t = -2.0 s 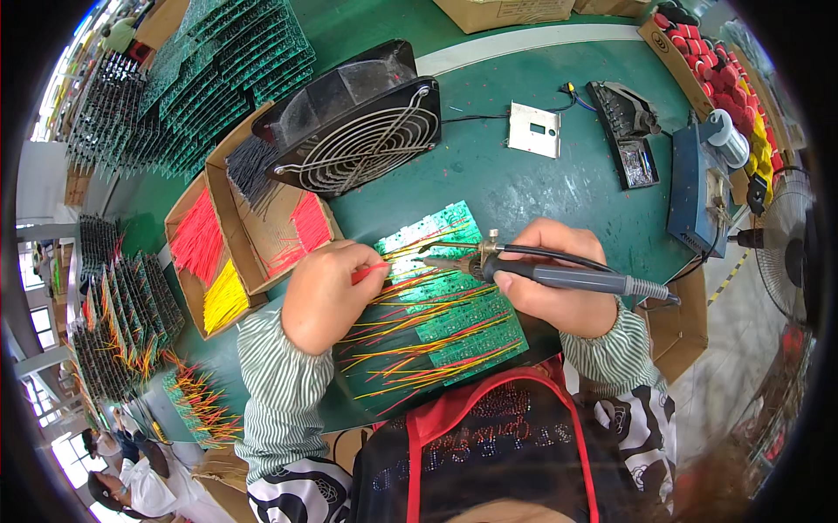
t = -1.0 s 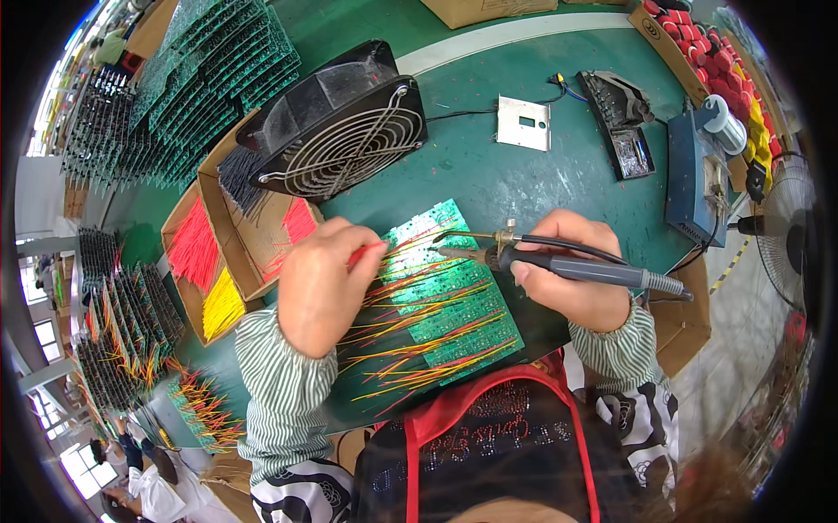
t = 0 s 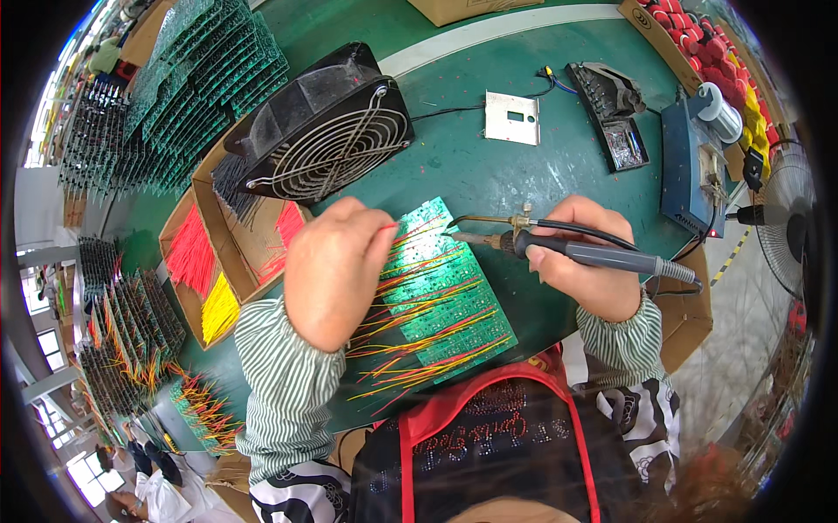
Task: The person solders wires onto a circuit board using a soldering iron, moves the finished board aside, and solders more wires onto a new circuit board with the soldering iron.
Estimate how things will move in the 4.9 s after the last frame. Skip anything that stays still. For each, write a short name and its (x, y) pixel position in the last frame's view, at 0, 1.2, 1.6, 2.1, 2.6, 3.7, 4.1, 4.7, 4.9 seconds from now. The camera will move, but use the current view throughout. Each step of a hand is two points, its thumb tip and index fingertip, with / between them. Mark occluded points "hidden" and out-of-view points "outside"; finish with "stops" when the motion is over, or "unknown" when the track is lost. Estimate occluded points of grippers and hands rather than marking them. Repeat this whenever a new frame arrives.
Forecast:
grey soldering iron: (571, 251) (556, 304) (527, 310) (533, 306) (550, 299) (570, 296) (570, 293) (589, 289) (593, 288)
small bunch of short red wires: (392, 230) (368, 304) (367, 308) (367, 309) (390, 297) (399, 280) (419, 279) (425, 266) (439, 265)
left hand: (391, 235)/(385, 235) (386, 297)/(377, 292) (383, 307)/(376, 303) (377, 305)/(371, 303) (401, 298)/(394, 296) (395, 287)/(388, 283) (425, 282)/(417, 278) (420, 269)/(411, 269) (444, 273)/(436, 266)
right hand: (534, 256)/(544, 244) (516, 308)/(530, 291) (482, 317)/(496, 301) (491, 311)/(506, 297) (507, 304)/(521, 291) (530, 300)/(543, 285) (530, 296)/(543, 282) (552, 292)/(564, 278) (557, 288)/(569, 273)

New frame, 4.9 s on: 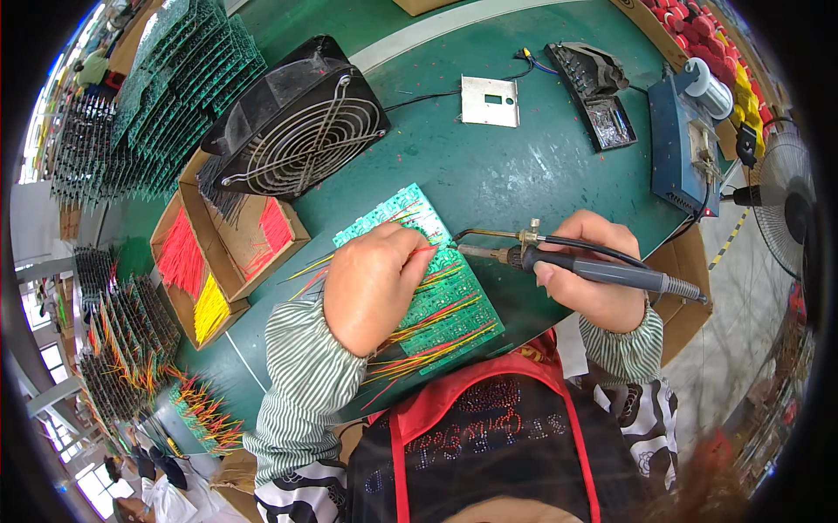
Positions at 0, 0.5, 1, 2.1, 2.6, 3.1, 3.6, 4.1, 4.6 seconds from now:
grey soldering iron: (580, 268) (585, 268) (549, 325) (544, 324) (546, 318) (557, 318) (568, 313) (567, 310) (588, 310)
small bunch of short red wires: (422, 251) (422, 254) (379, 323) (382, 315) (400, 307) (399, 298) (427, 292) (428, 291) (415, 279)
left hand: (428, 258)/(419, 252) (429, 257)/(421, 251) (387, 323)/(382, 316) (374, 323)/(374, 311) (406, 310)/(396, 308) (396, 304)/(390, 301) (425, 298)/(418, 294) (424, 298)/(416, 294) (418, 290)/(410, 286)
right hand: (542, 269)/(554, 253) (545, 269)/(557, 255) (512, 328)/(527, 312) (506, 332)/(520, 316) (505, 322)/(520, 308) (518, 322)/(535, 307) (531, 315)/(544, 300) (529, 313)/(543, 298) (550, 311)/(564, 294)

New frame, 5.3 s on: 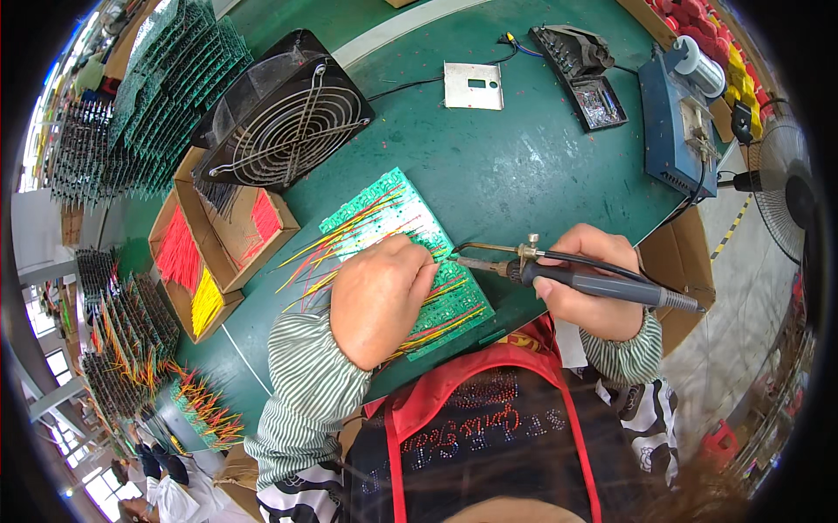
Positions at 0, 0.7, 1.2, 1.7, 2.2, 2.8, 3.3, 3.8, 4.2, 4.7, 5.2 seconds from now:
grey soldering iron: (579, 282) (582, 265) (563, 239) (562, 236) (564, 230) (574, 291) (541, 342) (522, 334) (542, 333) (542, 326) (575, 322)
small bunch of short red wires: hidden hidden hidden (267, 184) (254, 185) (332, 294) (383, 333) (374, 335) (382, 326) (402, 321) (425, 312)
left hand: (429, 269)/(422, 268) (254, 203)/(249, 198) (284, 188)/(273, 187) (272, 184)/(270, 179) (259, 184)/(259, 182) (331, 305)/(326, 294) (393, 334)/(386, 332) (390, 332)/(380, 331) (388, 333)/(379, 331) (409, 325)/(401, 324) (422, 315)/(413, 314)
right hand: (540, 284)/(553, 266) (541, 268)/(554, 254) (553, 240)/(568, 230) (556, 239)/(564, 230) (566, 235)/(563, 232) (539, 300)/(552, 277) (502, 347)/(515, 331) (483, 343)/(495, 326) (505, 339)/(518, 323) (507, 334)/(520, 319) (534, 328)/(550, 312)

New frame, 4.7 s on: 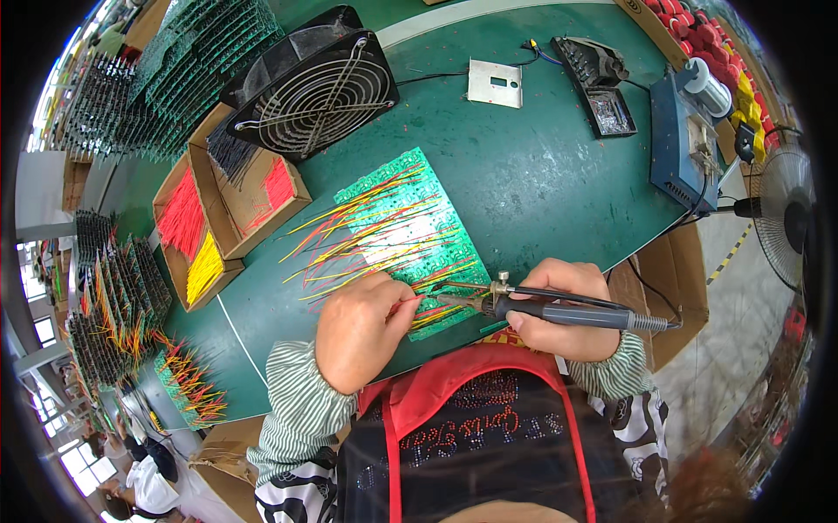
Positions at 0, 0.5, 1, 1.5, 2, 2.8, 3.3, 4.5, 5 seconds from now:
grey soldering iron: (550, 312) (582, 311) (580, 307) (600, 305) (604, 307) (539, 362) (547, 355) (578, 336) (595, 322)
small bunch of short red wires: (407, 301) (433, 293) (439, 287) (458, 276) (463, 274) (406, 339) (408, 337) (415, 319) hidden
left hand: (415, 306)/(406, 304) (429, 296)/(420, 293) (437, 294)/(427, 290) (457, 283)/(448, 279) (458, 281)/(450, 276) (407, 342)/(400, 338) (407, 341)/(401, 338) (410, 323)/(406, 318) (275, 163)/(269, 167)
right hand: (515, 319)/(528, 304) (542, 314)/(558, 299) (542, 309)/(558, 295) (564, 305)/(577, 288) (567, 306)/(581, 290) (506, 366)/(521, 353) (512, 360)/(527, 347) (543, 337)/(559, 322) (556, 325)/(568, 309)

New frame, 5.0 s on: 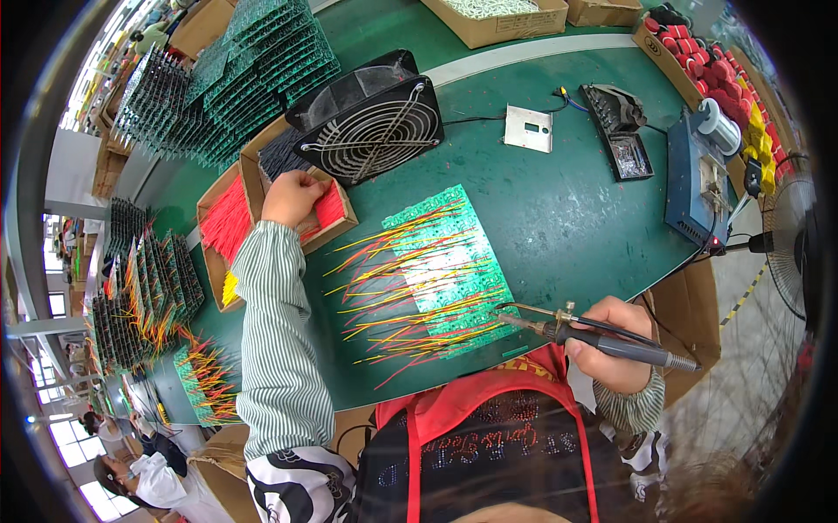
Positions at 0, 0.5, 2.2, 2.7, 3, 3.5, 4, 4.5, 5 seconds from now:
grey soldering iron: (605, 344) (603, 338) (605, 365) (615, 361) (615, 359) (621, 320) (620, 289) (595, 258) (598, 250)
green circuit board with red and yellow wires: (450, 272) (450, 272) (450, 272) (450, 272) (450, 272) (450, 272) (411, 301) (177, 383) (204, 387)
left hand: (321, 185)/(314, 188) (315, 184)/(313, 186) (476, 342)/(467, 339) (492, 334)/(487, 331) (493, 335)/(487, 332) (427, 231)/(420, 210) (361, 283)/(346, 260) (169, 414)/(171, 408) (202, 421)/(214, 421)
right hand: (571, 345)/(582, 332) (569, 340)/(581, 327) (571, 368)/(583, 355) (584, 358)/(595, 348) (586, 357)/(598, 347) (590, 318)/(600, 308) (607, 286)/(615, 280) (594, 257)/(597, 258) (598, 252)/(604, 257)

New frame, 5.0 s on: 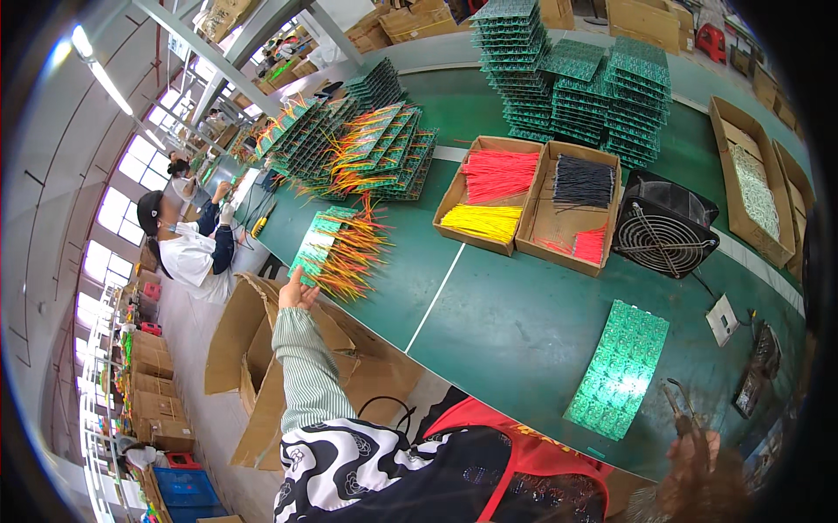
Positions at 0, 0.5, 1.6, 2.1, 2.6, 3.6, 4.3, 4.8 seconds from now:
grey soldering iron: (690, 435) (694, 423) (698, 399) (697, 423) (695, 430) (699, 420) (691, 426) (687, 418)
bunch of long red wires: hidden hidden hidden hidden (510, 163) (541, 167) (539, 278) (607, 308)
left hand: (296, 266)/(302, 276) (451, 204)/(452, 197) (521, 181)/(515, 179) (513, 174)/(511, 173) (510, 165)/(508, 163) (530, 185)/(527, 183) (565, 296)/(560, 290) (611, 319)/(612, 310)
right hand: (690, 436)/(688, 444) (694, 430)/(695, 430) (696, 402)/(701, 405) (696, 420)/(701, 418) (691, 423)/(696, 424) (700, 419)/(700, 423) (682, 419)/(691, 418) (672, 403)/(683, 401)

